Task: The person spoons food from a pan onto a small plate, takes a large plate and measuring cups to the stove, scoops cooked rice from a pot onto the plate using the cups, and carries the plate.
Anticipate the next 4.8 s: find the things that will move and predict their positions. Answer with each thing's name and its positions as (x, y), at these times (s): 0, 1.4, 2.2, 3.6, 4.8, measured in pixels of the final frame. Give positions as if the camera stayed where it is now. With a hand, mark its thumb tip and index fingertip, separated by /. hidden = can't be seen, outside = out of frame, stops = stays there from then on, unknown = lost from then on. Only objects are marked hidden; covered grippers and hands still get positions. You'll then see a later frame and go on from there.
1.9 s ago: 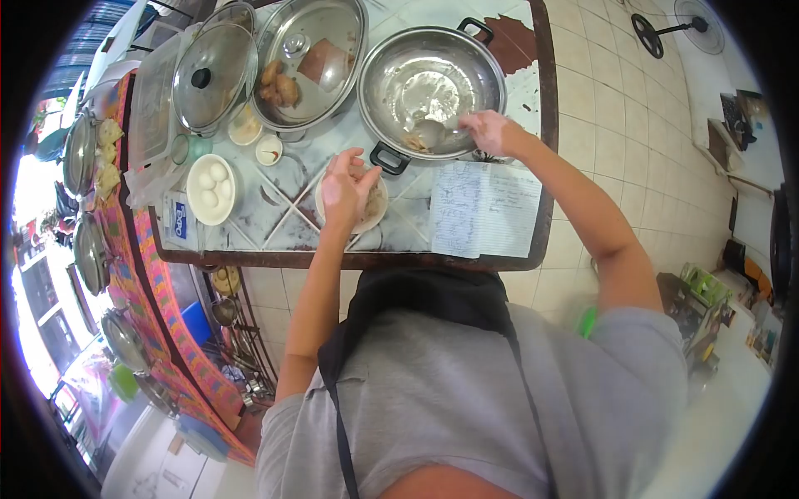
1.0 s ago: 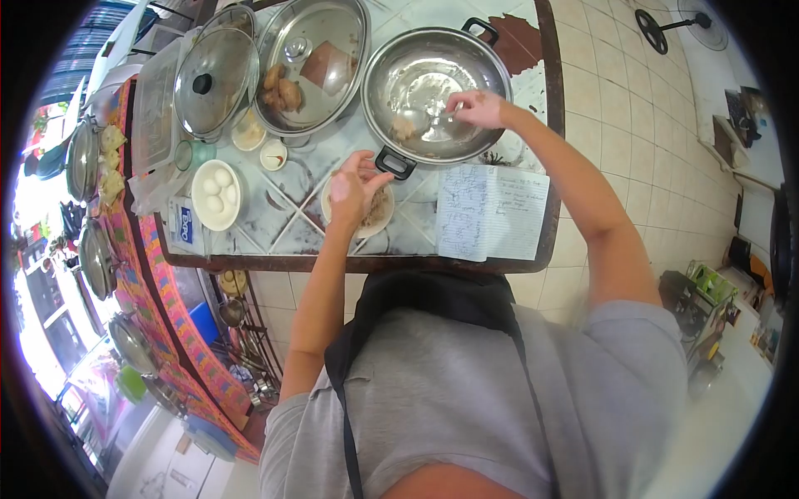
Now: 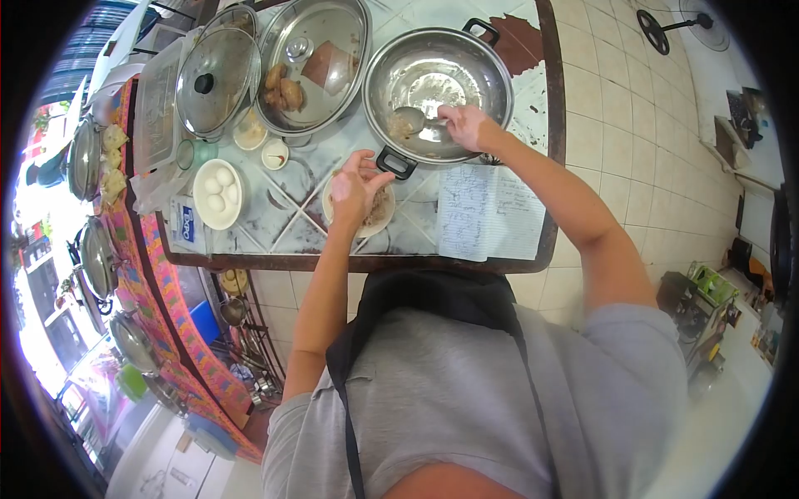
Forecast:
metal serving spoon: (421, 121) (356, 204) (415, 89) hidden hidden
round glass lid with black knob: (215, 82) (215, 82) (215, 82) (444, 91) (443, 71)
left hand: (392, 177)/(373, 157) (314, 253)/(307, 248) (278, 228)/(276, 226) (461, 88)/(443, 74) (324, 225)/(328, 216)
right hand: (448, 121)/(444, 118) (404, 218)/(385, 210) (449, 101)/(437, 90) (575, 237)/(582, 229) (456, 141)/(455, 141)

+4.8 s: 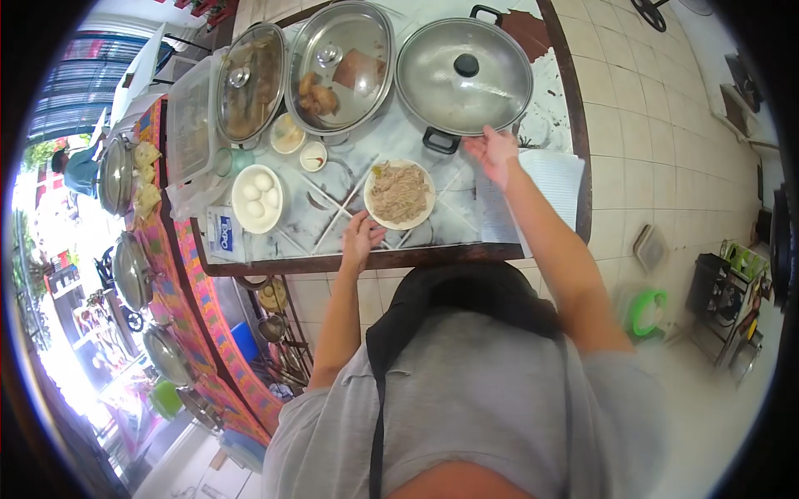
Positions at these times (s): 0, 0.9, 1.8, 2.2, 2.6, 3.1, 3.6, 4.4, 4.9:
small white plate of food: (399, 195) (416, 205) (663, 161) (597, 70) (530, 22) stops
left hand: (366, 219)/(369, 212) (385, 229)/(380, 213) (636, 190)/(626, 178) (599, 165)/(586, 158) (583, 239)/(573, 251) (659, 165)/(651, 169) (703, 189)/(699, 194) (601, 442)/(598, 449) outside
right hand: (485, 125)/(485, 126) (458, 207)/(449, 187) (689, 175)/(679, 155) (627, 79)/(613, 62) (554, 19)/(541, 11) (643, 125)/(637, 130) (716, 219)/(707, 213) (622, 396)/(617, 394) (529, 450)/(524, 448)

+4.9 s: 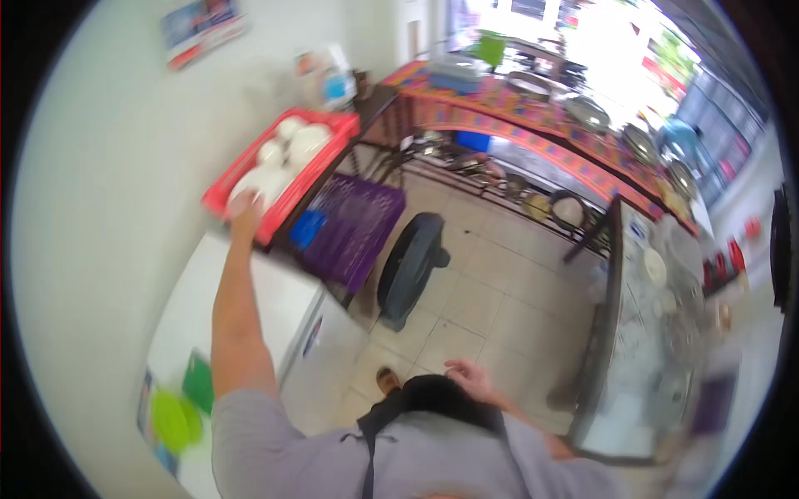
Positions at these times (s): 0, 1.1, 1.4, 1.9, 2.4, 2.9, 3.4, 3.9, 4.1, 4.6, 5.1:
large white plate: (260, 190) (223, 144) (187, 316) hidden hidden hidden hidden hidden hidden hidden hidden
left hand: (261, 197)/(255, 192) (225, 169)/(218, 162) (197, 351)/(192, 356) outside unknown
right hand: (452, 373)/(449, 366) (422, 243)/(417, 243) (388, 303)/(380, 304) unknown

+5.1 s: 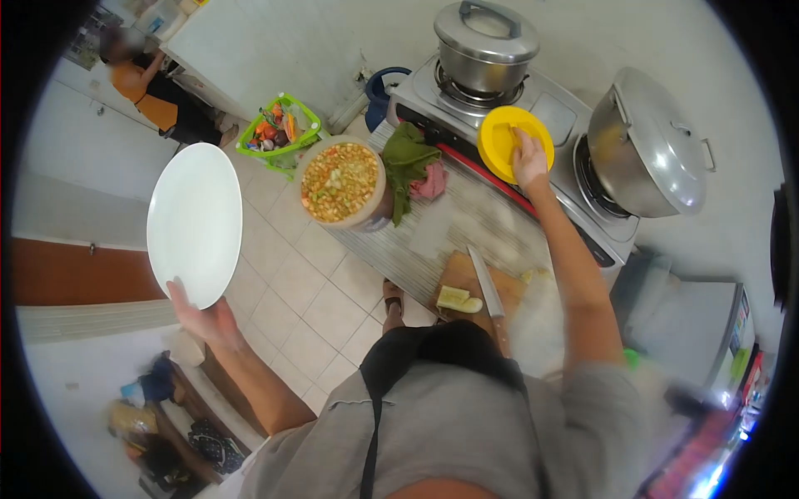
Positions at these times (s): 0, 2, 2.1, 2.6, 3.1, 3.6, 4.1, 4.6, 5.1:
large white plate: (195, 226) (192, 143) (193, 141) (209, 127) (244, 115) (244, 129) (247, 127) (256, 111) (265, 121)
yellow plastic lid: (514, 143) (336, 180) stops
large aluminum pot lid: (663, 137) (648, 171) (593, 191) (520, 297) (544, 298) (559, 290) (559, 290) (559, 290) (538, 292)
gray measuring cup: hidden hidden hidden (657, 168) (657, 168) (662, 165) (680, 119) (702, 153) (550, 285)
left hand: (169, 283)/(175, 262) (160, 194)/(168, 181) (159, 189)/(169, 173) (169, 177)/(173, 164) (189, 157)/(199, 143) (187, 175)/(201, 160) (201, 170)/(192, 154) (210, 158)/(214, 147) (220, 161)/(224, 150)
right hand: (511, 148)/(510, 128) (701, 104)/(691, 96) (659, 134)/(654, 124) (525, 295)/(529, 281) (545, 302)/(550, 288) (674, 145)/(672, 141) (688, 159)/(680, 149) (707, 175)/(711, 176) (540, 298)/(552, 301)

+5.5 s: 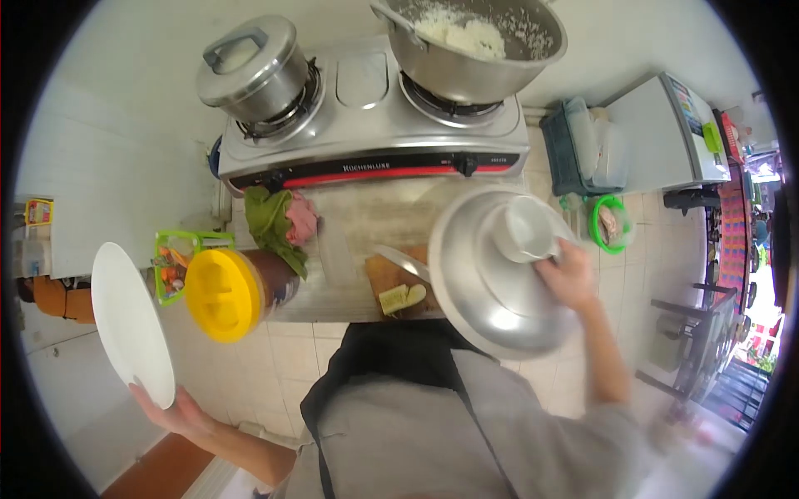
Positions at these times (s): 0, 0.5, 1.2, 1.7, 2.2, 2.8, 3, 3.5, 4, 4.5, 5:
large white plate: (134, 326) (122, 296) (130, 297) (130, 285) (133, 240) (151, 209) (158, 204) (189, 173) stops
large aluminum pot lid: (506, 274) outside (459, 9) stops
gray measuring cup: (524, 230) outside outside (196, 45) outside outside outside (225, 30) (222, 42) (204, 79) (229, 35)
small steel lid with gray handle: (245, 60) (245, 60) (245, 60) (239, 62) outside outside outside stops
left hand: (137, 386)/(132, 372) (116, 352)/(117, 331) (121, 346)/(125, 328) (119, 333)/(122, 314) (110, 284)/(118, 264) (121, 247)/(134, 227) (124, 239)/(136, 221) (157, 195)/(166, 182) (165, 187)/(174, 176) stops
right hand: (542, 259)/(551, 248) outside outside (224, 45)/(230, 31) outside outside outside (246, 35)/(230, 19) (217, 37)/(244, 17) (194, 81)/(224, 61) (223, 30)/(247, 25)

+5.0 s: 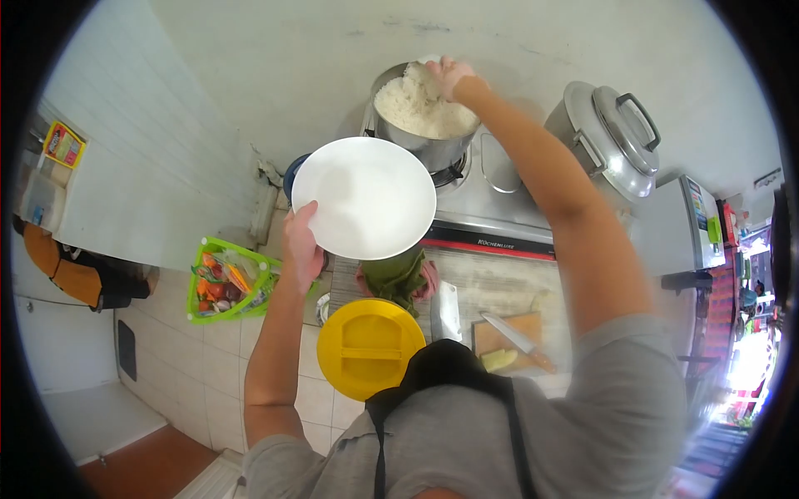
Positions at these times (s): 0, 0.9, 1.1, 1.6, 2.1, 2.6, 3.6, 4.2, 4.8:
large white plate: (363, 198) (365, 200) (352, 208) (325, 173) (326, 142) (337, 133) (336, 155) (366, 156) (569, 273)
gray measuring cup: (426, 69) (407, 108) (420, 96) (445, 81) (439, 76) (448, 78) (345, 146) hidden hidden
left hand: (314, 204)/(322, 192) (315, 199)/(323, 191) (301, 211)/(310, 203) (263, 183)/(278, 172) (261, 151)/(274, 142) (271, 135)/(287, 130) (273, 143)/(293, 124) (278, 206)/(284, 183) (507, 421)/(475, 366)
right hand: (427, 61)/(440, 67) (420, 84)/(439, 113) (445, 76)/(448, 100) (474, 84)/(467, 89) (460, 82)/(462, 85) (474, 83)/(473, 86) (392, 160)/(387, 150) (354, 245)/(353, 238) (611, 421)/(607, 403)

